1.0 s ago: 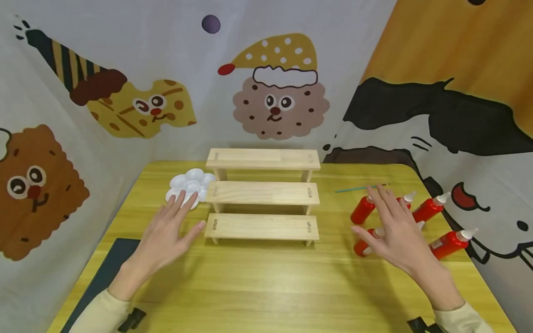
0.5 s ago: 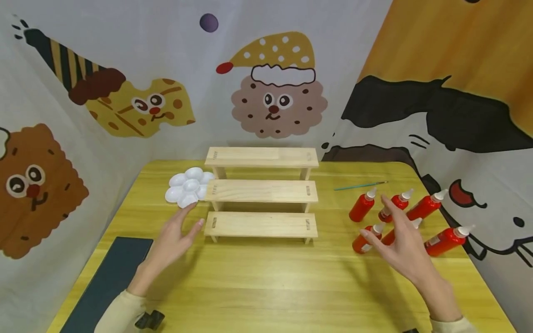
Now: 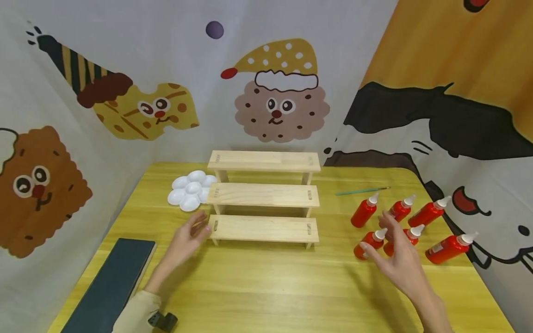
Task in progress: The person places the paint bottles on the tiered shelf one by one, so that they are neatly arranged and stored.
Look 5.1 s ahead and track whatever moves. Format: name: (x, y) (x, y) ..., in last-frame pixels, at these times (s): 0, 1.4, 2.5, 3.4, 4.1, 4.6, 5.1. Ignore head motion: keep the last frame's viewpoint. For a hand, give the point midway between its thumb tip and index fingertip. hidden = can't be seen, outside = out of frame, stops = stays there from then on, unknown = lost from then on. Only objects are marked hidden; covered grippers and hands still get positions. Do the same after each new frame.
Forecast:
red paint bottle with white nozzle: (369, 244) (368, 242) (327, 193) (271, 153) (235, 143) (228, 142) (228, 143)
right hand: (373, 230) (369, 244) (325, 196) (268, 154) (234, 143) (227, 141) (233, 139)

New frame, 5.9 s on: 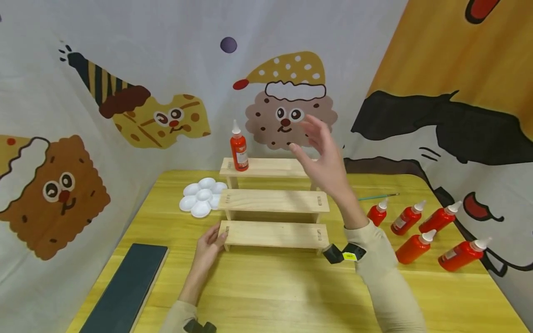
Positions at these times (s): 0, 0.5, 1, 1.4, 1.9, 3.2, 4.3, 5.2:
red paint bottle with white nozzle: (414, 247) (414, 247) (414, 247) (414, 247) (414, 247) (412, 245) (404, 199) (322, 151)
right hand: (300, 132) (360, 142) (408, 163) (440, 188) (438, 221) (416, 247) (406, 201) (321, 152)

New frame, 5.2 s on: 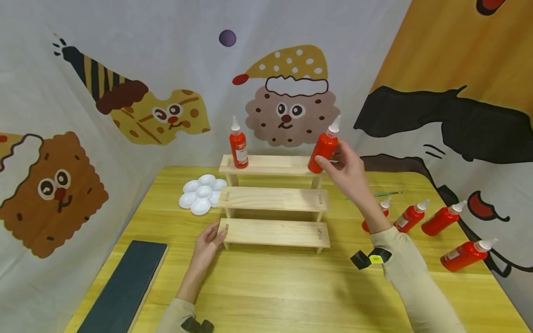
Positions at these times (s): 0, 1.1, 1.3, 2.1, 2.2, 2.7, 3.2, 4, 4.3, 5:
red paint bottle with white nozzle: (324, 149) (274, 145) stops
right hand: (322, 150) (273, 146) (272, 147) (341, 150) (356, 152) (429, 163) (465, 187) (488, 233) (479, 248) (473, 254)

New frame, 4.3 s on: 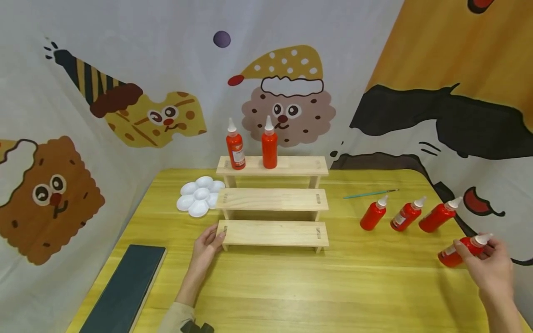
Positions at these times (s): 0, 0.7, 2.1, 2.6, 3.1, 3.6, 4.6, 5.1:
red paint bottle with white nozzle: (461, 251) (463, 250) (401, 172) (354, 157) (329, 149) (307, 144) stops
right hand: (475, 244) (469, 250) (398, 171) (350, 156) (326, 149) (307, 147) (325, 143) (349, 148)

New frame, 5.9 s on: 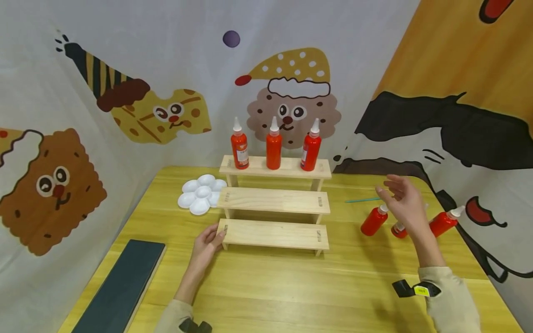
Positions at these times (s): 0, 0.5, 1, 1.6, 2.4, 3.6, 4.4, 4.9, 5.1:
red paint bottle with white nozzle: (375, 220) (375, 220) (376, 219) (374, 221) (376, 220) (369, 203) (340, 184) (302, 177) (290, 177)
right hand: (387, 182) (386, 200) (376, 214) (373, 221) (374, 221) (366, 206) (336, 185) (299, 178) (286, 180)

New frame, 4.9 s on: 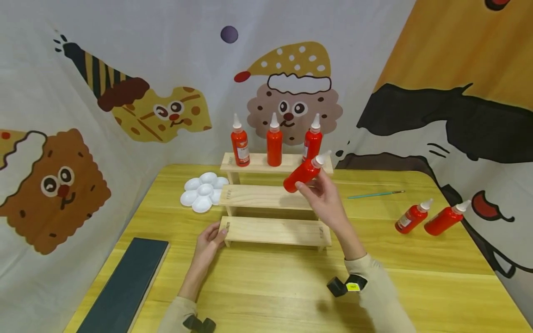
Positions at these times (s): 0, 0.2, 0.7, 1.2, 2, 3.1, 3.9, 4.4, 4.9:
red paint bottle with white nozzle: (303, 174) (291, 175) (261, 174) (243, 177) (239, 180) stops
right hand: (300, 175) (287, 177) (258, 177) (241, 180) (249, 181) (311, 182) (373, 178) (418, 183) (428, 199)

